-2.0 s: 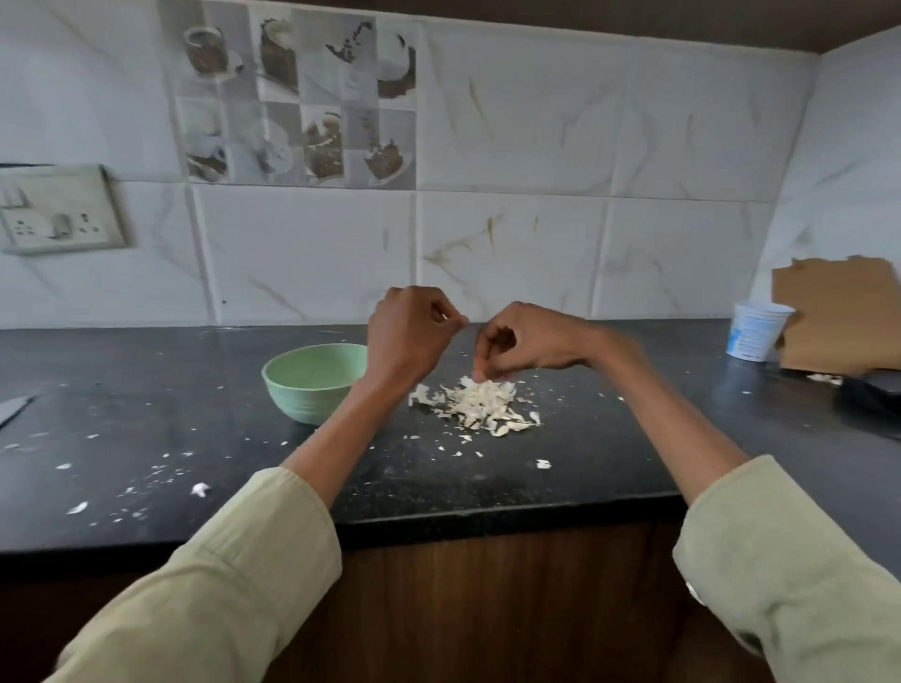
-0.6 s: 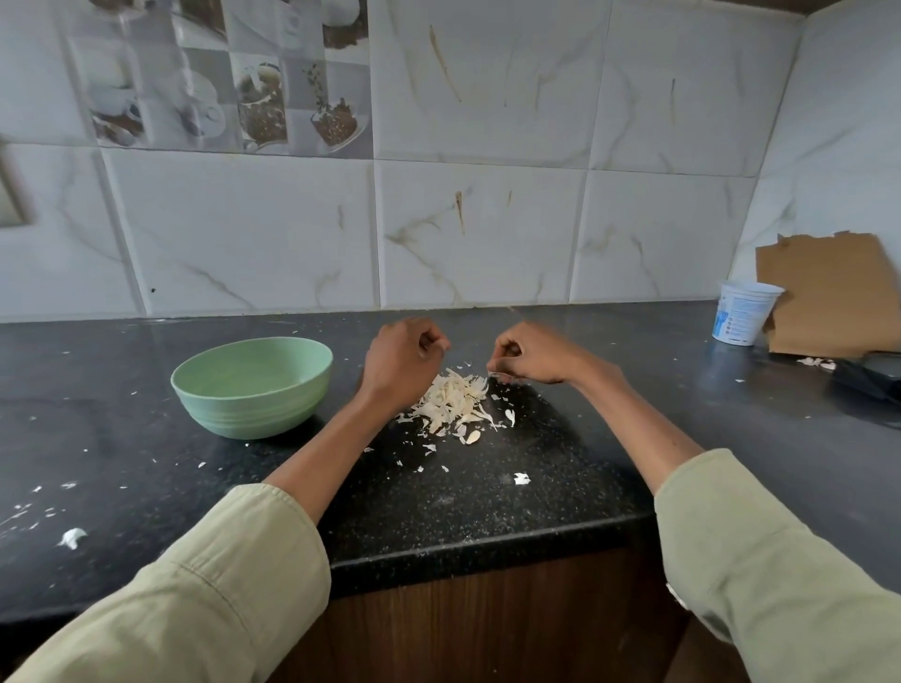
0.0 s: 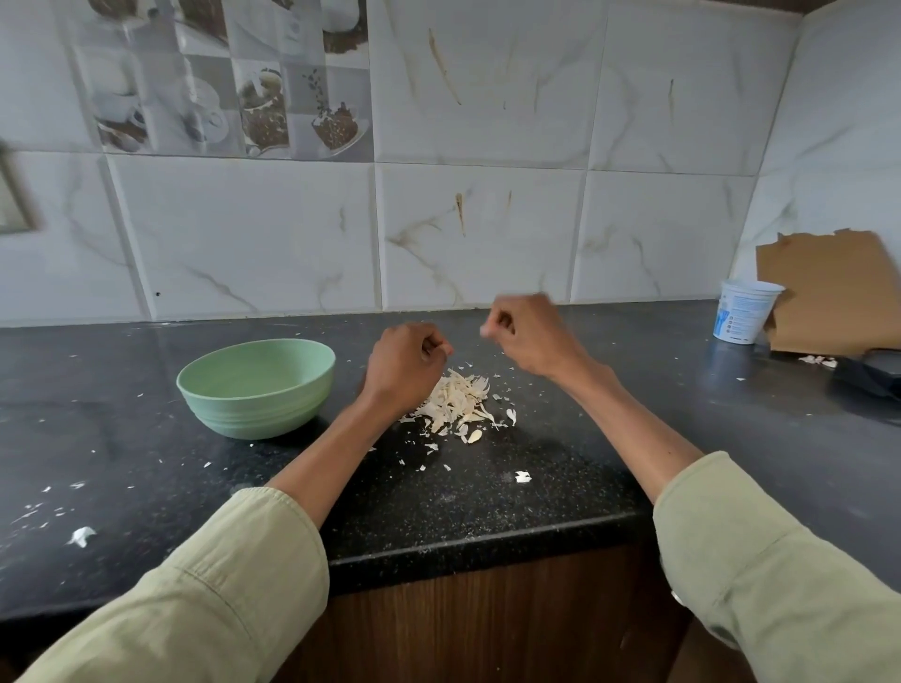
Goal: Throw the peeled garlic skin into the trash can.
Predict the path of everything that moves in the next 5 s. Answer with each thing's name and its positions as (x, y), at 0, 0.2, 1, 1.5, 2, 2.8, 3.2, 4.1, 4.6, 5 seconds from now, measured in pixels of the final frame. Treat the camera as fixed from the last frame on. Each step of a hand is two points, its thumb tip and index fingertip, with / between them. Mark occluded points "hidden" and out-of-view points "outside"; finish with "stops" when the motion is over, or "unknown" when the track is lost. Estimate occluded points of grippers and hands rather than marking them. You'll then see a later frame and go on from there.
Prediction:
small garlic clove: (483, 331) (487, 371) (456, 322) (457, 326) (453, 322) (460, 327) (463, 324) (457, 315) (460, 320) (453, 314)
left hand: (443, 347)/(447, 353) (442, 349)/(447, 355) (460, 326)/(451, 323) (463, 327)/(457, 324) (457, 326)/(448, 322) (462, 335)/(456, 333) (465, 334)/(457, 327) (463, 325)/(457, 327) (462, 333)/(454, 322) (456, 322)/(458, 318)
right hand: (488, 340)/(491, 343) (485, 371)/(491, 373) (462, 322)/(466, 321) (462, 322)/(462, 325) (462, 327)/(459, 321) (465, 330)/(464, 329) (464, 329)/(464, 329) (470, 320)/(465, 319) stops

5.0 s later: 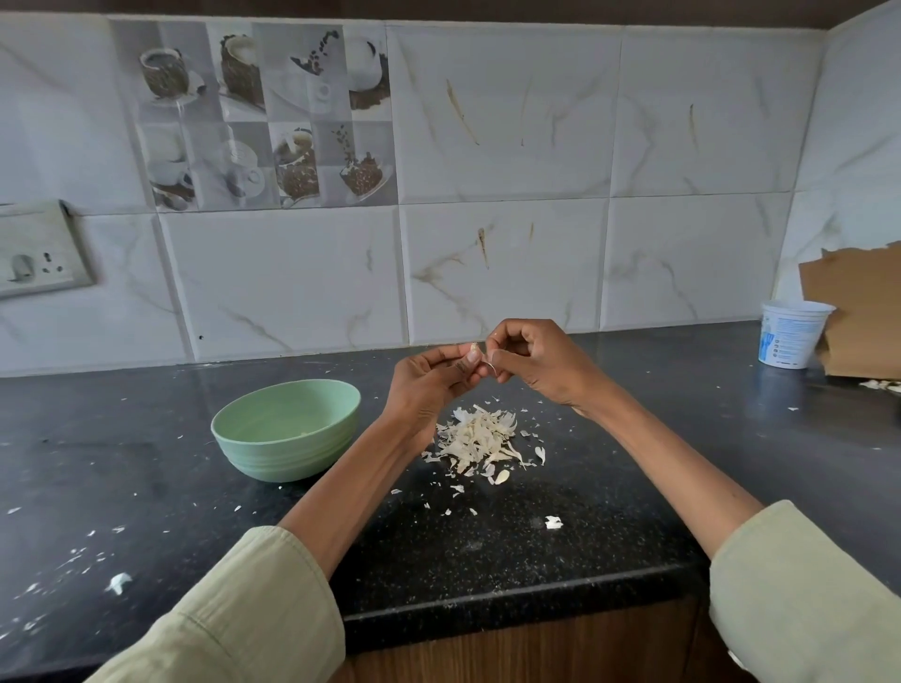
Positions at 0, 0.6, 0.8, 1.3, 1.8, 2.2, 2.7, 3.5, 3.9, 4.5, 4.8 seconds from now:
small garlic clove: (476, 351) (468, 348) (477, 355) (483, 354) (485, 361) (490, 362) (477, 351) (488, 361) stops
right hand: (488, 357)/(492, 360) (488, 386)/(494, 374) (506, 354)/(495, 362) (490, 362)/(492, 357) (493, 363)/(493, 362) (494, 364)/(498, 365) (506, 343)/(509, 372) (495, 365)/(496, 363) (497, 369)/(500, 366) (492, 357)/(495, 361) (496, 357)/(499, 360)

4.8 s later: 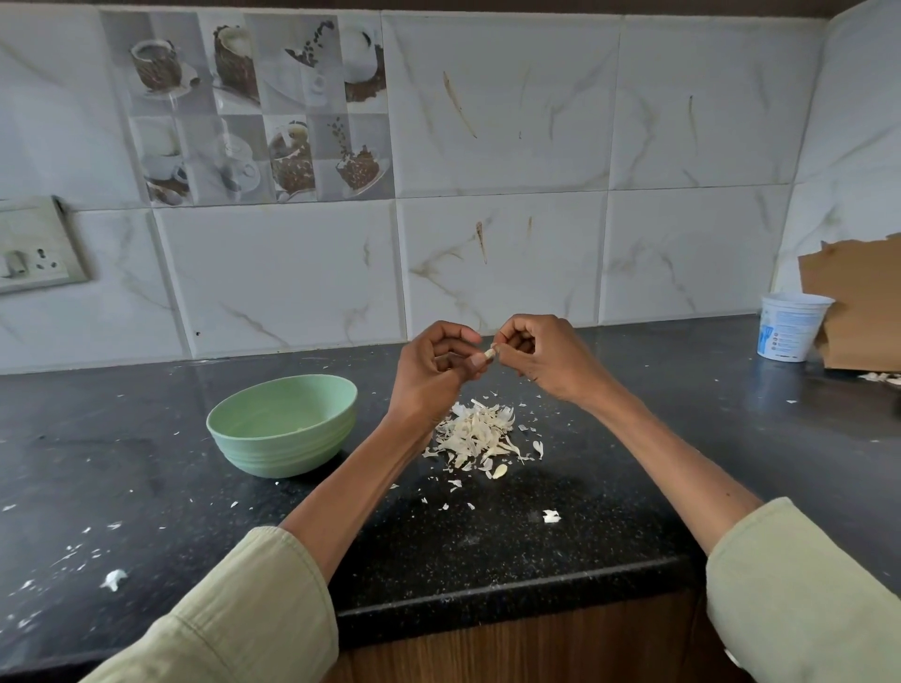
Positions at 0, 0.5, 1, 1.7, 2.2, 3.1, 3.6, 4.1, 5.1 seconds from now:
small garlic clove: (490, 353) (479, 345) (476, 354) (483, 358) (487, 361) (480, 339) (476, 343) (476, 341) (501, 374)
left hand: (483, 362)/(475, 344) (466, 346)/(467, 341) (467, 346)/(466, 347) (473, 351)/(477, 351) (481, 358)/(485, 350) (469, 337)/(472, 358) (466, 338)/(467, 362) (465, 337)/(473, 359) (467, 340)/(471, 368)
right hand: (494, 352)/(497, 354) (483, 353)/(494, 341) (484, 356)/(483, 353) (490, 363)/(493, 363) (495, 352)/(496, 353) (478, 347)/(490, 367) (476, 352)/(470, 369) (481, 350)/(476, 369) (504, 384)/(504, 370)

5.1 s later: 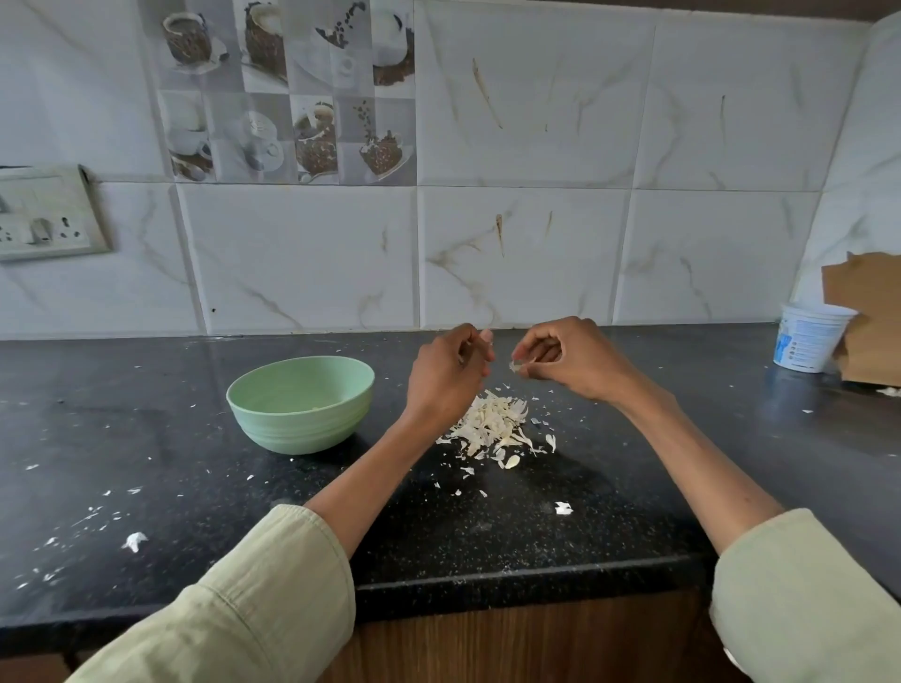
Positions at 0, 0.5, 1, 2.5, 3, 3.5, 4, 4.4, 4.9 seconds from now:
small garlic clove: (517, 366) (526, 351) (531, 396) (499, 333) (502, 337) stops
left hand: (486, 331)/(488, 359) (493, 378)/(502, 381) (489, 379)/(502, 380) (494, 330)/(494, 329) (499, 336)/(495, 335) (510, 344)/(500, 340) (510, 344)/(503, 342) (507, 340)/(502, 338) (498, 340)/(499, 338)
right hand: (519, 376)/(520, 362) (524, 364)/(526, 355) (533, 409)/(534, 399) (505, 335)/(509, 335) (507, 336)/(509, 335) (510, 339)/(512, 338) (508, 342)/(513, 341) stops

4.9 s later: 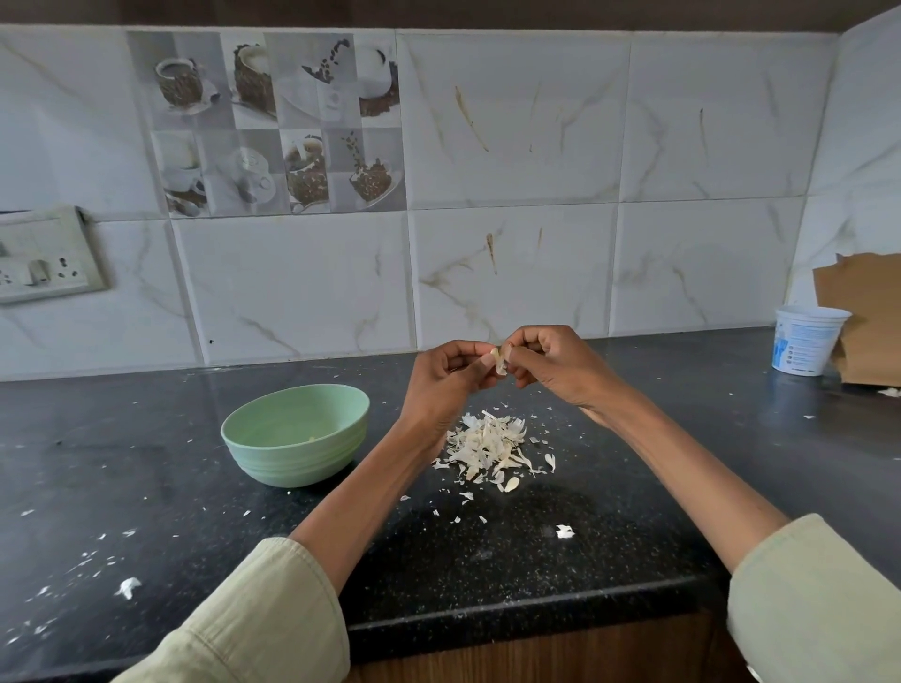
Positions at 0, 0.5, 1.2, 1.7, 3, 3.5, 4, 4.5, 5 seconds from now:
small garlic clove: (501, 358) (490, 352) (493, 363) (474, 357) (487, 373) (491, 374) (492, 363) stops
left hand: (492, 360)/(493, 359) (482, 348)/(479, 346) (488, 354)/(482, 359) (465, 347)/(463, 351) (488, 358)/(484, 356) (493, 359)/(491, 360) (487, 355)/(484, 347) (486, 358)/(478, 349) (502, 373)/(488, 355)
right hand: (506, 357)/(502, 365) (499, 340)/(492, 356) (496, 355)/(502, 364) (513, 351)/(507, 374) (494, 372)/(497, 374) (494, 373)/(497, 377) (492, 356)/(498, 369) stops

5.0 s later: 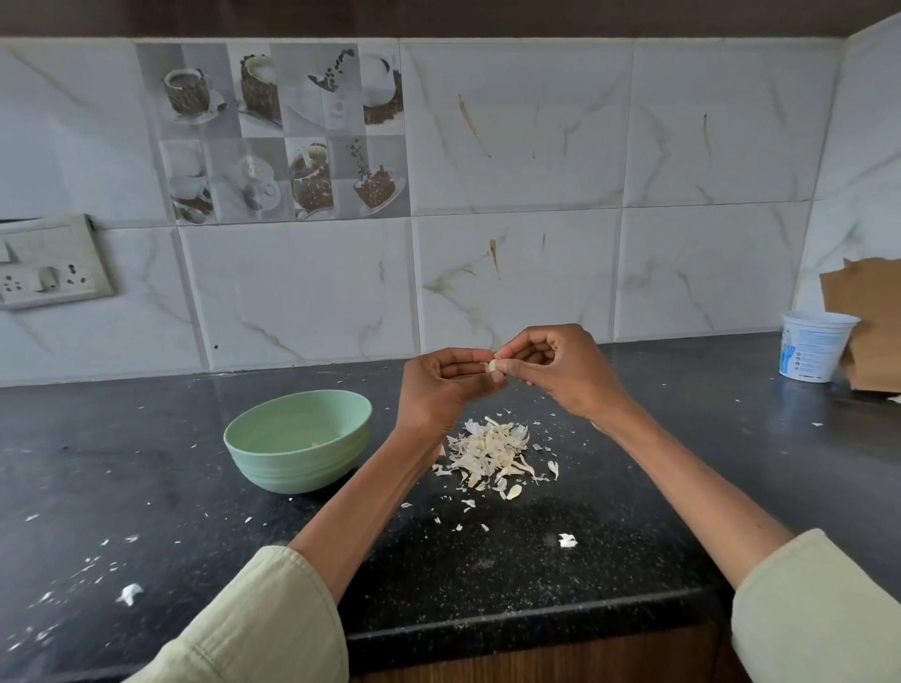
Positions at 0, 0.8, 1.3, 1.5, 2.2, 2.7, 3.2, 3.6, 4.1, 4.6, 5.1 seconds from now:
left hand: (504, 380)/(490, 361) (506, 383)/(495, 361) (494, 373)/(494, 357) (493, 371)/(492, 358) (494, 368)/(485, 360) (491, 371)/(488, 382) (480, 373)/(484, 395) (473, 365)/(479, 399) (496, 367)/(492, 379) stops
right hand: (497, 367)/(501, 360) (503, 372)/(508, 369) (511, 367)/(510, 367) (509, 367)/(508, 367) (495, 360)/(502, 382) (498, 364)/(506, 384) (494, 377)/(503, 397) (498, 383)/(496, 373) (498, 382)/(504, 371) (499, 376)/(503, 368) (499, 365)/(500, 364)

